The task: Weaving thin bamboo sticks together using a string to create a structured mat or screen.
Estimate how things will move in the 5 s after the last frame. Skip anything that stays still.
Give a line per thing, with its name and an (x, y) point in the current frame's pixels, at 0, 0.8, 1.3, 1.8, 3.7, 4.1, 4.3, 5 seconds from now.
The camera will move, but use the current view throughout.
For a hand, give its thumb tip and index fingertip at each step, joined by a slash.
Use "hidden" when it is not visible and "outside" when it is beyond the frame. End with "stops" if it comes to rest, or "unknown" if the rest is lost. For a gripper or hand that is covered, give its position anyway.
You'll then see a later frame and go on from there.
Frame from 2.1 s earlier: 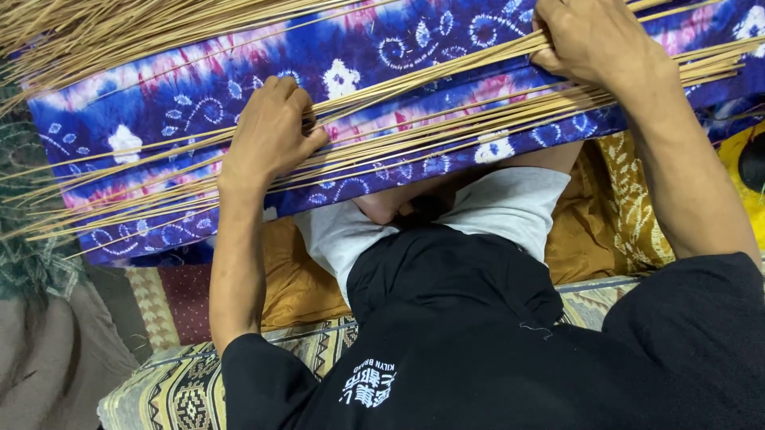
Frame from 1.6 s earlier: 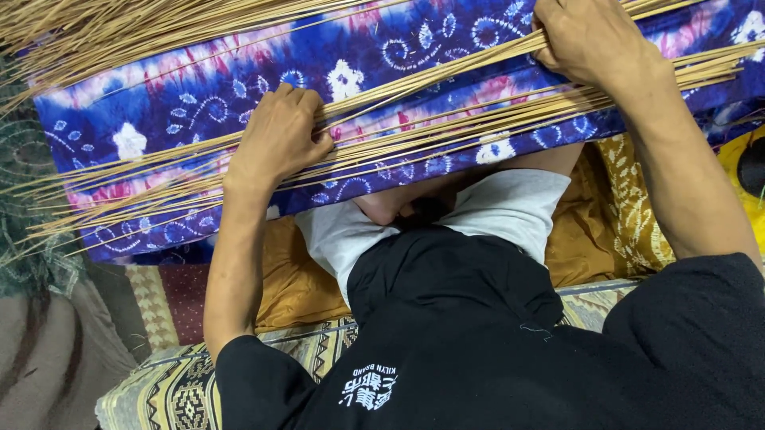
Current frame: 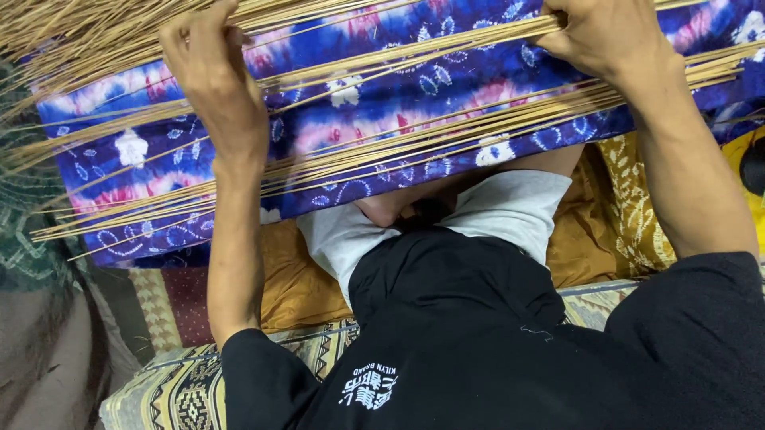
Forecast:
small bundle of thin bamboo sticks: (365, 63) (364, 81) (357, 81) (363, 83) (366, 70) (367, 73) (366, 75) (371, 72)
left hand: (221, 31)/outside (463, 42)/(454, 43) (467, 44)/(475, 24) (485, 51)/(479, 47) (327, 68)/(317, 79) outside/(248, 21) unknown
right hand: (550, 24)/(575, 27) (515, 41)/(549, 49) (531, 44)/(553, 52) (521, 41)/(551, 54) (576, 31)/(596, 37) (586, 31)/(608, 49) (578, 30)/(603, 47) (525, 57)/(557, 49)

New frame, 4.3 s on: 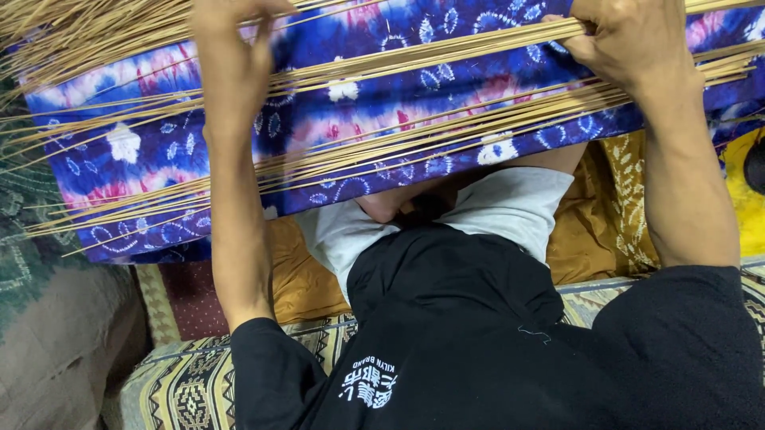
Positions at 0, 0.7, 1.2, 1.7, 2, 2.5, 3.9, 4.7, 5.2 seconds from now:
small bundle of thin bamboo sticks: (365, 66) (370, 63) (371, 74) (370, 76) (369, 74) (369, 72) (370, 74) (371, 76) (370, 81)
right hand: (586, 21)/(612, 40) (530, 49)/(564, 41) (524, 46)/(535, 40) (527, 38)/(538, 37) (529, 36)/(536, 31) (525, 41)/(528, 32) (524, 41)/(525, 29) (521, 41)/(526, 34) (523, 35)/(519, 21)

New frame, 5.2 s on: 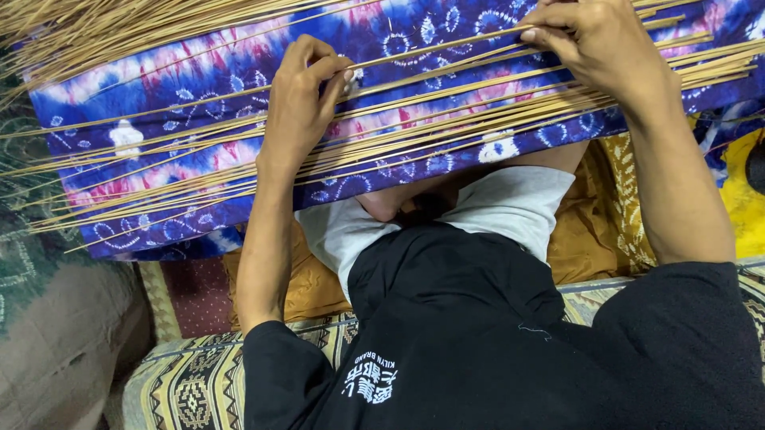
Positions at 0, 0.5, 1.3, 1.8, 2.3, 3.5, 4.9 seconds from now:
single thin bamboo stick: hidden hidden hidden hidden hidden (427, 73) (392, 138)
left hand: (346, 69)/(348, 64) (349, 72)/(348, 64) (361, 95)/(353, 79) (336, 16)/outside outside (328, 102)/(356, 100) (339, 156)/(374, 161)
right hand: (526, 36)/(522, 22) (526, 37)/(520, 21) (513, 57)/(511, 29) unknown

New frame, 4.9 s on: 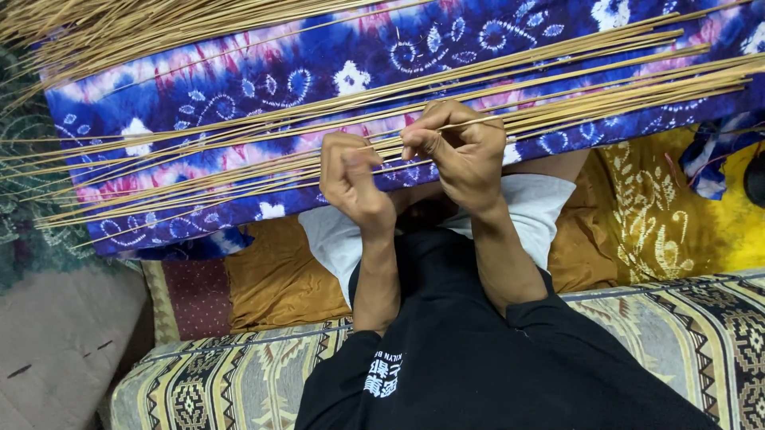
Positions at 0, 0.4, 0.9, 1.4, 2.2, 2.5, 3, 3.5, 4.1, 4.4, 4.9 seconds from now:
single thin bamboo stick: (400, 137) (398, 139) (396, 140) (400, 132) (400, 133) (398, 134) (398, 139) (401, 132) (406, 125) stops
left hand: (348, 153)/(381, 160) (369, 155)/(377, 147) (371, 143)/(376, 141) (388, 140)/(389, 137) (386, 130)/(391, 132) (382, 129)/(392, 133) (362, 135)/(386, 144) (365, 130)/(387, 133) (356, 127)/(381, 130) (384, 130)/(395, 132) (357, 131)/(383, 127)
right hand: (401, 134)/(404, 141) (403, 135)/(408, 142) (394, 139)/(399, 141) (411, 126)/(410, 138) (412, 125)/(408, 131) (405, 129)/(402, 134) (412, 129)/(409, 143) (422, 121)/(410, 138) (440, 104)/(430, 88) (464, 95)/(452, 87) (440, 104)/(426, 101)

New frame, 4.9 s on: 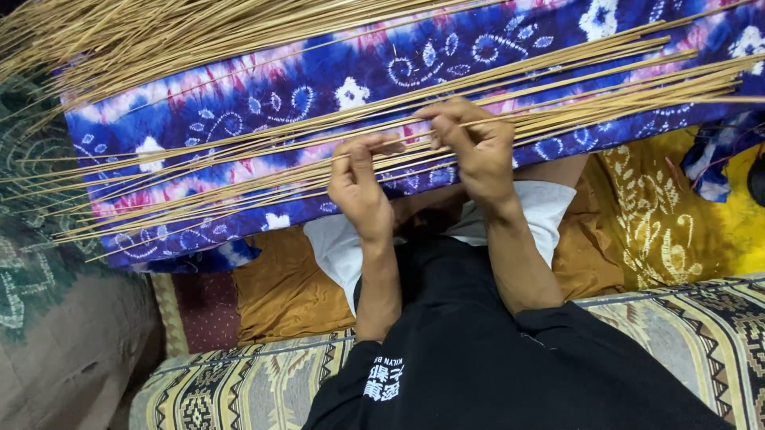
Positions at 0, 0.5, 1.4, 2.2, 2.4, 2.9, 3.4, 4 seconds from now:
left hand: (355, 145)/(380, 141) (347, 145)/(358, 139) (349, 146)/(349, 136) (334, 150)/(336, 140) (348, 150)/(344, 137) (357, 146)/(344, 137) (369, 146)/(353, 137) (350, 144)/(340, 134)
right hand: (433, 118)/(420, 115) (445, 114)/(432, 122) (446, 115)/(438, 108) (462, 114)/(449, 131) (437, 125)/(428, 141) (470, 110)/(463, 102) (462, 112)/(455, 104) (471, 105)/(460, 111)

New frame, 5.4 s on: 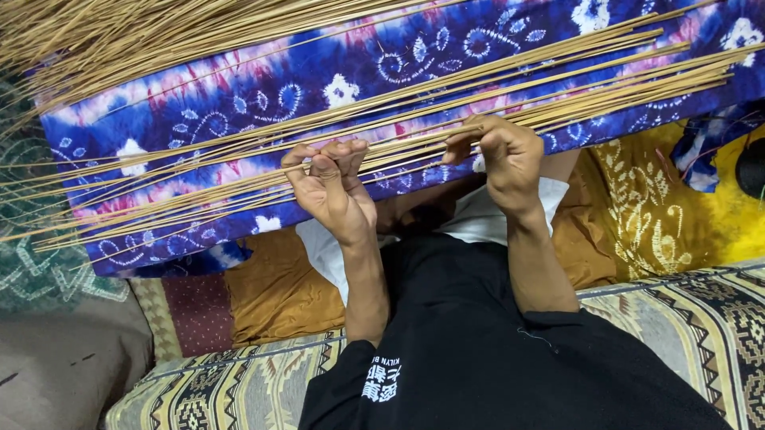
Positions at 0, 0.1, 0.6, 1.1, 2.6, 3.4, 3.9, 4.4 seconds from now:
left hand: (316, 159)/(311, 152) (317, 161)/(310, 153) (326, 162)/(319, 157) (316, 161)/(311, 155) (326, 149)/(327, 148) (317, 155)/(317, 152) stops
right hand: (489, 144)/(449, 149) (486, 122)/(457, 143) (463, 120)/(447, 137) (476, 93)/(479, 110) (454, 128)/(468, 126) (455, 127)/(457, 122) (520, 71)/(489, 110) (465, 116)/(462, 134)

